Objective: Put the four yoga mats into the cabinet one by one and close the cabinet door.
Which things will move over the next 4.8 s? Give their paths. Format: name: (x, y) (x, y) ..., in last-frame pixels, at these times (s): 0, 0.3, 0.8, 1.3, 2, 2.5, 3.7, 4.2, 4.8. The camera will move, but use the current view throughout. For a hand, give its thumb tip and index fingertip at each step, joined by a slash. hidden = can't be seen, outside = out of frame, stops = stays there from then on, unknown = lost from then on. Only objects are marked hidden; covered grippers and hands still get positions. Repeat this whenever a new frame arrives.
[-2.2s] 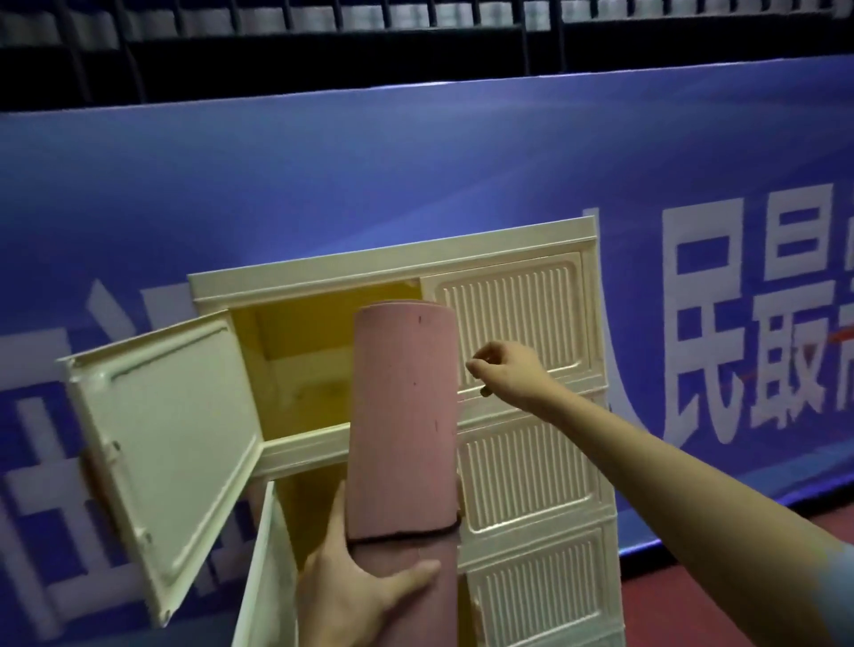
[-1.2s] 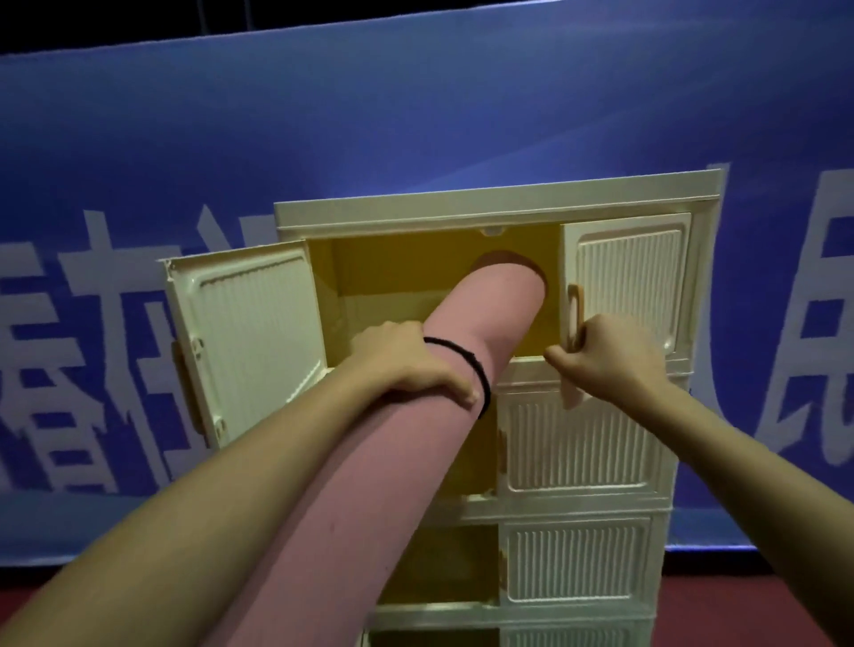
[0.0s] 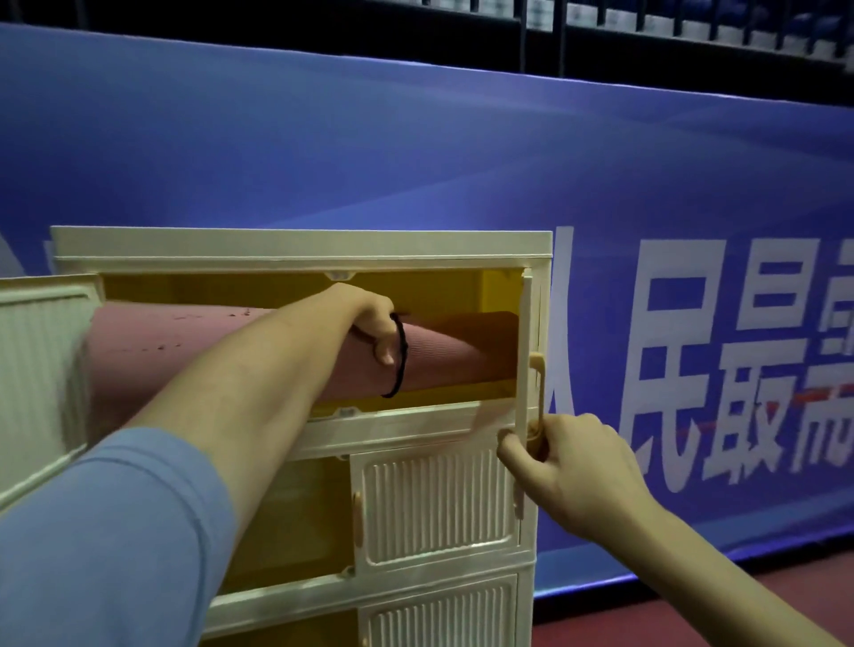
pink yoga mat: (314, 358) (317, 375) (336, 400) stops
black rope loop: (402, 354) (385, 377) (384, 368) stops
blue yoga mat: outside outside outside outside outside outside outside outside (349, 564)
cream ribbed cabinet door: (526, 387) (511, 383) (603, 380) stops
cream ribbed cabinet door: (435, 503) (435, 503) (435, 503) (435, 503) (435, 503) (435, 503) (457, 493) (461, 499) (538, 541)
left hand: (390, 367)/(381, 335) (375, 399)/(358, 376) (445, 431)/(439, 409) outside outside outside outside outside (390, 596)/(353, 535)
right hand: (499, 431)/(539, 479) (467, 426)/(502, 470) (514, 491)/(565, 566) (557, 580)/(548, 616) (510, 607)/(510, 628) (490, 616)/(496, 622) (359, 505)/(378, 522) (364, 552)/(370, 557) outside

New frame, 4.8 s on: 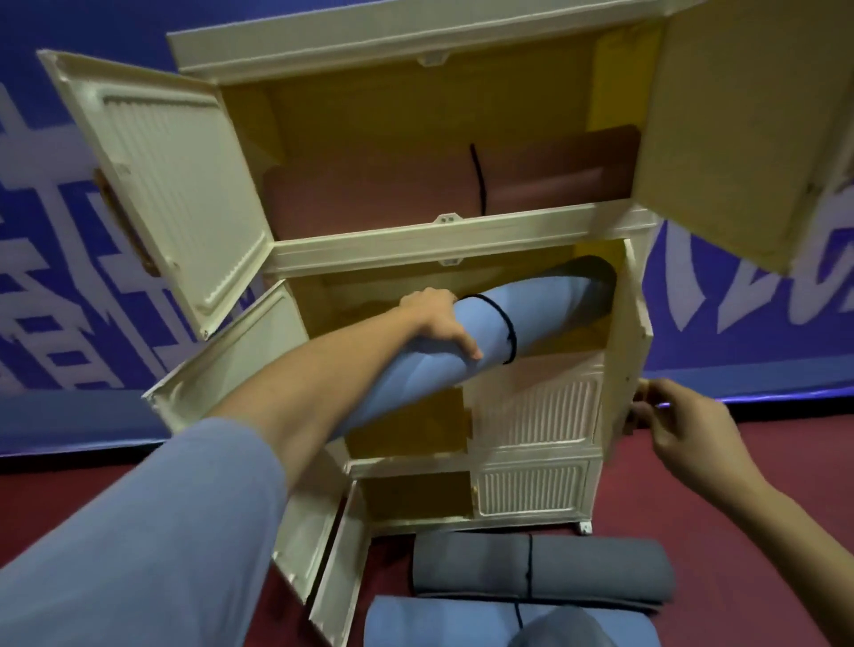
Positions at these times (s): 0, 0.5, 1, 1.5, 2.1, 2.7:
blue yoga mat: (454, 344) (448, 318) (447, 334) stops
cream ribbed cabinet door: (627, 347) (637, 365) (670, 369) (713, 355) stops
cream ribbed cabinet door: (536, 407) (536, 407) (536, 407) (536, 407) (583, 464) (687, 472)
left hand: (490, 357)/(456, 322) (470, 324)/(447, 309) (455, 343)/(454, 301) (489, 451)/(464, 437) (505, 519)/(514, 514) outside/(514, 586)
right hand: (639, 410)/(625, 403) (639, 413)/(629, 409) (676, 425)/(663, 403) (550, 579)/(561, 569) (545, 570)/(557, 557) (675, 567)/(676, 576)

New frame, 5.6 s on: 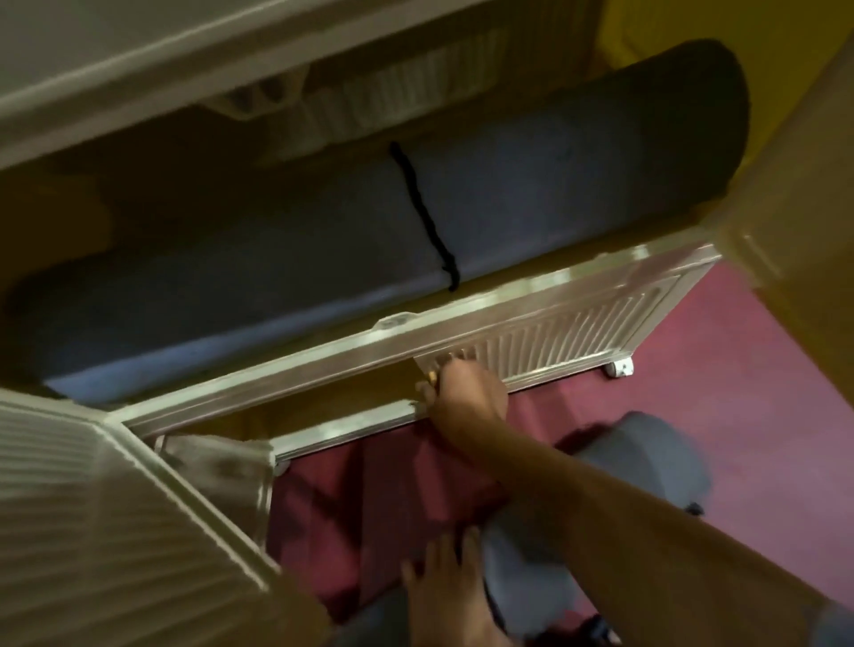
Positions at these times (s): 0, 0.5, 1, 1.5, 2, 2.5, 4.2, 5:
gray yoga mat: (527, 560) outside outside (455, 616) (440, 611) (490, 488) (427, 365) (427, 365)
cream ribbed cabinet door: (127, 534) (127, 534) (127, 534) (127, 534) (127, 534) (127, 534) (127, 534) (118, 475)
cream ribbed cabinet door: (227, 480) (227, 480) (227, 480) (227, 480) (227, 480) (227, 480) (227, 480) (296, 516)
cream ribbed cabinet door: (540, 340) (593, 388) (682, 445) (740, 437) (738, 436) (728, 439) (674, 436) (611, 394)
left hand: (484, 600)/(456, 491) outside outside outside/(424, 541) outside/(418, 538) (556, 464)/(455, 404) (440, 427)/(431, 395) (338, 595)/(330, 561)
right hand: (423, 379)/(434, 383) (493, 503)/(494, 498) (708, 585)/(718, 605) (807, 580)/(834, 635) (823, 593)/(818, 628) (789, 599)/(778, 619) (688, 596)/(687, 609) (572, 493)/(576, 461)

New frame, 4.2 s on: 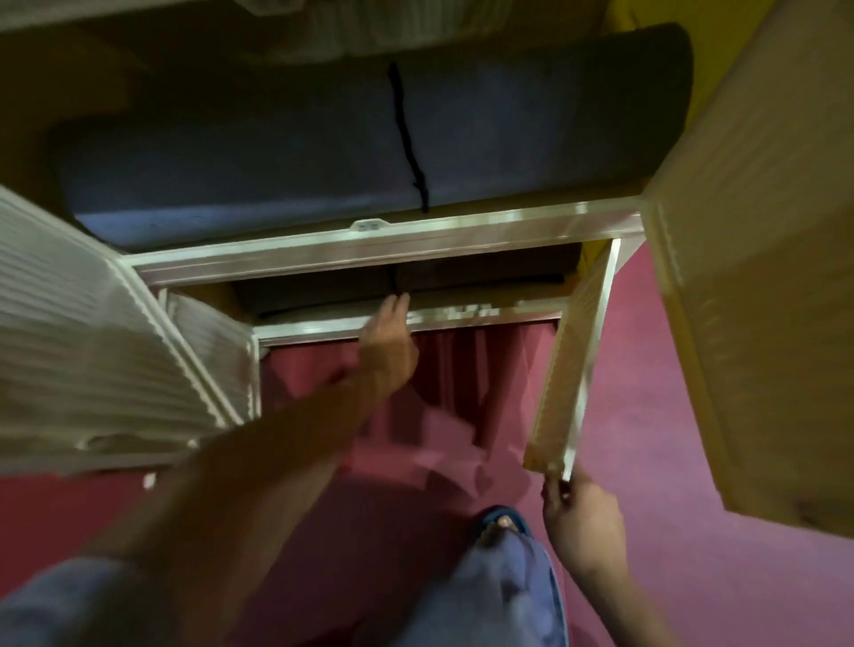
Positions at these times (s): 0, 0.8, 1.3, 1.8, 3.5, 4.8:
cream ribbed cabinet door: (93, 347) (41, 307) (104, 271) outside stops
cream ribbed cabinet door: (213, 354) (273, 369) (301, 305) (231, 320) stops
cream ribbed cabinet door: (574, 360) (504, 323) (458, 263) (483, 312) stops
left hand: (400, 331)/(399, 306) (294, 434)/(292, 412) (370, 332)/(357, 305) (262, 466)/(253, 435) unknown
right hand: (553, 477)/(549, 485) (488, 392)/(500, 373) (430, 318)/(452, 277) outside unknown

